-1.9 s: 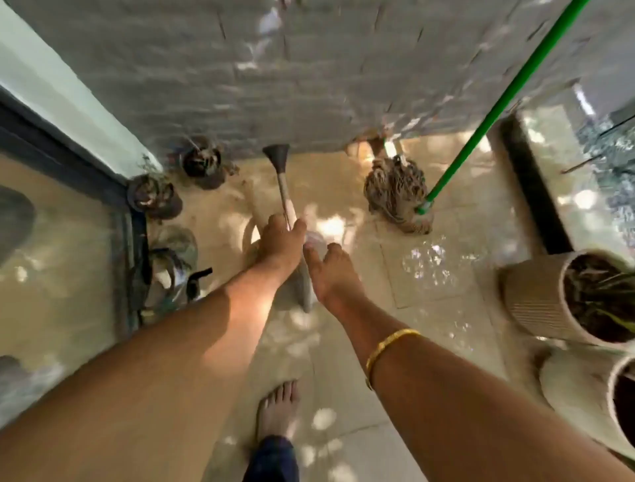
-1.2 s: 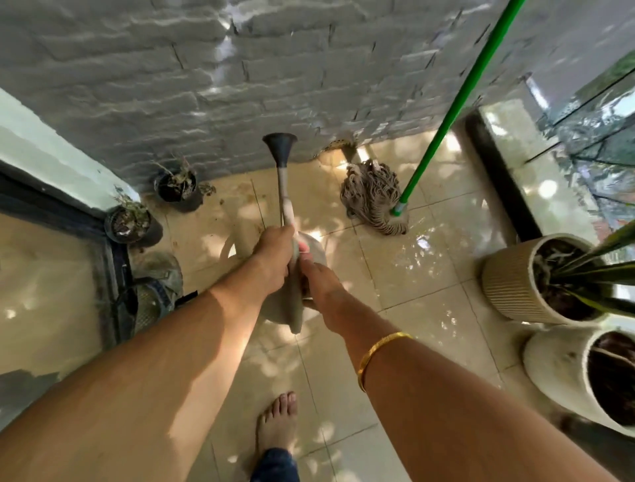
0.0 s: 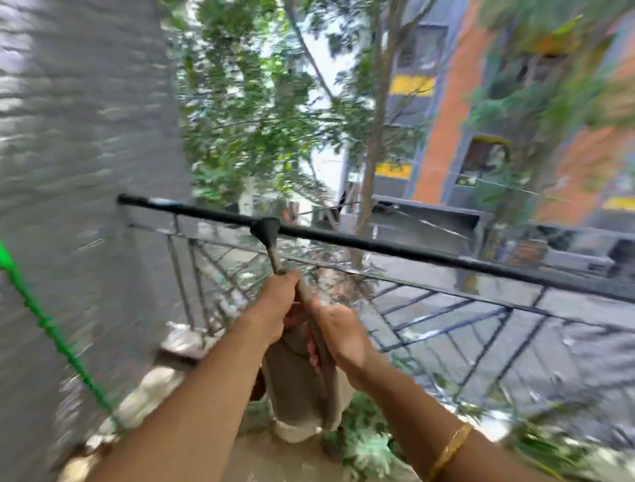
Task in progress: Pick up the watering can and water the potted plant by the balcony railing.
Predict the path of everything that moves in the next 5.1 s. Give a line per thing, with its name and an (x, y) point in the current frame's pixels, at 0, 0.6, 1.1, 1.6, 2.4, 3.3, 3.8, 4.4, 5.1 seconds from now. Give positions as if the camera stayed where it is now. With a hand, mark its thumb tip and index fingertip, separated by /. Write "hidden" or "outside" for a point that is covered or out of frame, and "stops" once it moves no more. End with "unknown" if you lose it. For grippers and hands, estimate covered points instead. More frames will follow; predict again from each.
grey watering can with black nozzle: (296, 368) (574, 453) outside outside outside outside outside outside outside
left hand: (298, 270)/(305, 286) (606, 333)/(604, 353) outside outside outside outside outside outside outside
right hand: (314, 298)/(304, 337) outside/(618, 415) outside outside outside outside outside outside outside

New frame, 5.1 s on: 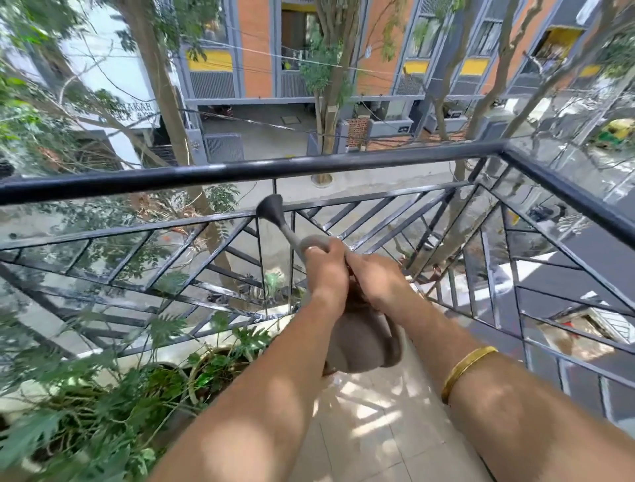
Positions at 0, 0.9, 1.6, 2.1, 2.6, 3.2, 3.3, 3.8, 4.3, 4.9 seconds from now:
grey watering can with black nozzle: (357, 333) (366, 364) (314, 365) (281, 377) (239, 388) (201, 378) (192, 376) (113, 381) (86, 415) (101, 404)
left hand: (336, 239)/(342, 251) (315, 284)/(332, 294) (268, 281)/(284, 290) (214, 304)/(223, 309) (181, 315)/(193, 318) (144, 304)/(161, 306) (131, 297)/(156, 302) (29, 301)/(51, 309) (19, 338)/(58, 337) (46, 316)/(87, 325)
right hand: (341, 246)/(352, 285) (309, 286)/(335, 295) (271, 287)/(299, 316) (207, 307)/(244, 324) (164, 320)/(199, 327) (122, 306)/(161, 319) (112, 304)/(149, 317) (2, 307)/(54, 315) outside/(29, 358) (16, 328)/(37, 341)

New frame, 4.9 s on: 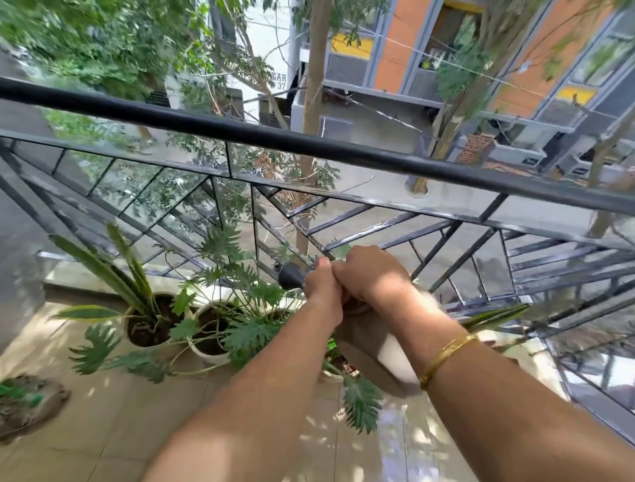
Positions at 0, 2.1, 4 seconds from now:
grey watering can with black nozzle: (372, 345) (221, 281) (99, 234)
left hand: (332, 256)/(342, 272) (177, 214)/(184, 218) (23, 181)/(40, 180)
right hand: (337, 261)/(355, 278) (174, 211)/(184, 223) (6, 171)/(28, 180)

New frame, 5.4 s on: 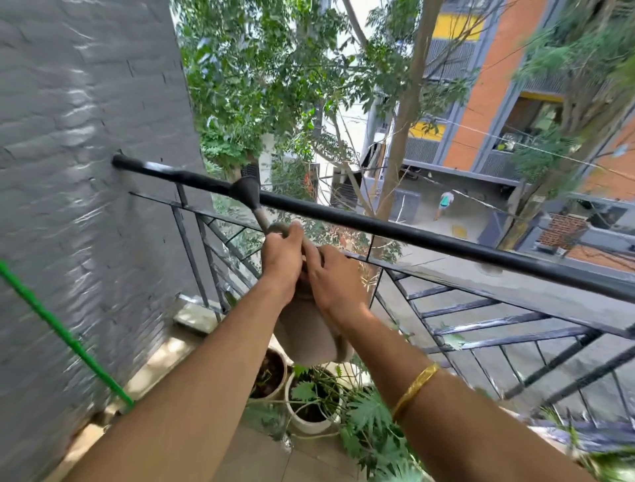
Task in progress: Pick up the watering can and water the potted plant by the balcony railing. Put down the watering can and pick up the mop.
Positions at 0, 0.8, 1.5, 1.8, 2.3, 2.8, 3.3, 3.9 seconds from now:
grey watering can with black nozzle: (308, 323) (181, 368) outside outside outside outside outside outside
left hand: (295, 220)/(304, 239) (149, 236)/(173, 258) outside outside outside outside outside outside
right hand: (310, 241)/(308, 261) (167, 260)/(181, 290) outside outside outside outside outside outside

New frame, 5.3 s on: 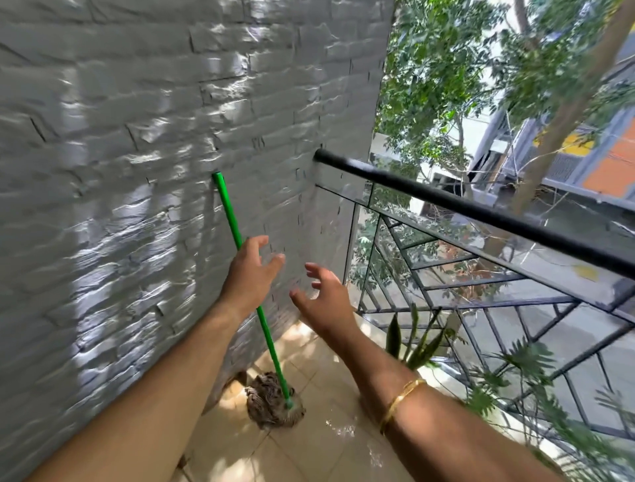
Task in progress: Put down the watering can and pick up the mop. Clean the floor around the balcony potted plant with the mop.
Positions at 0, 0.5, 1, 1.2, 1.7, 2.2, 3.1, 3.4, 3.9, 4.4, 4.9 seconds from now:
string mop with green handle: (263, 320) (263, 320) (263, 320) (240, 266) (264, 250) (305, 205) (561, 400) outside outside outside outside
left hand: (282, 253)/(268, 238) (284, 265)/(280, 251) (258, 283)/(260, 281) (253, 284)/(253, 283) (270, 267)/(271, 267) (315, 226)/(318, 231) (593, 375)/(585, 376) outside outside outside outside
right hand: (291, 289)/(306, 263) (277, 293)/(291, 279) (257, 318)/(272, 304) (248, 309)/(259, 302) (268, 295)/(271, 295) (318, 267)/(319, 269) (580, 440)/(574, 411) outside outside outside outside

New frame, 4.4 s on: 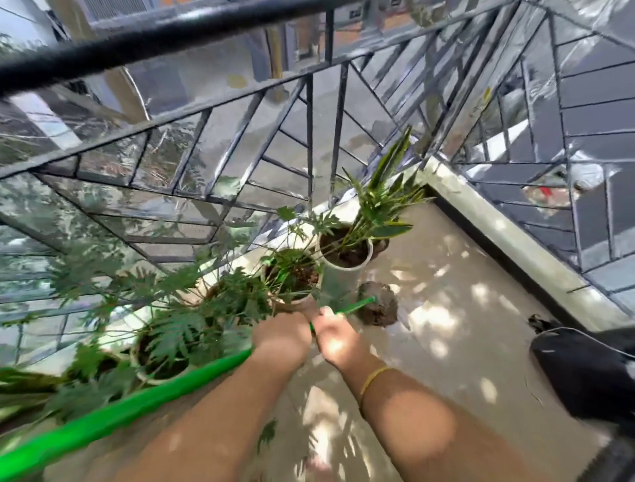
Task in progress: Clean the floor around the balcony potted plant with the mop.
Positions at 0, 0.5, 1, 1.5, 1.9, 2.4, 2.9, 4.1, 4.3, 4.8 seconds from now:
string mop with green handle: (342, 315) (361, 293) (363, 290) (364, 289) (304, 327) (309, 349) (375, 355) (351, 295) (357, 284) (353, 286)
left hand: (292, 333)/(295, 330) (297, 338)/(302, 345) (321, 329)/(329, 325) (307, 335)/(314, 327) (250, 370)/(258, 364) (254, 376)/(263, 368) (332, 391)/(338, 379) (299, 345)/(308, 332) (325, 324)/(331, 312) (322, 332)/(323, 322)
right hand: (316, 317)/(316, 321) (306, 332)/(307, 333) (331, 308)/(327, 314) (318, 318)/(324, 325) (264, 359)/(270, 364) (263, 366)/(269, 371) (346, 374)/(348, 373) (308, 325)/(317, 332) (328, 309)/(333, 314) (327, 310)/(334, 313)

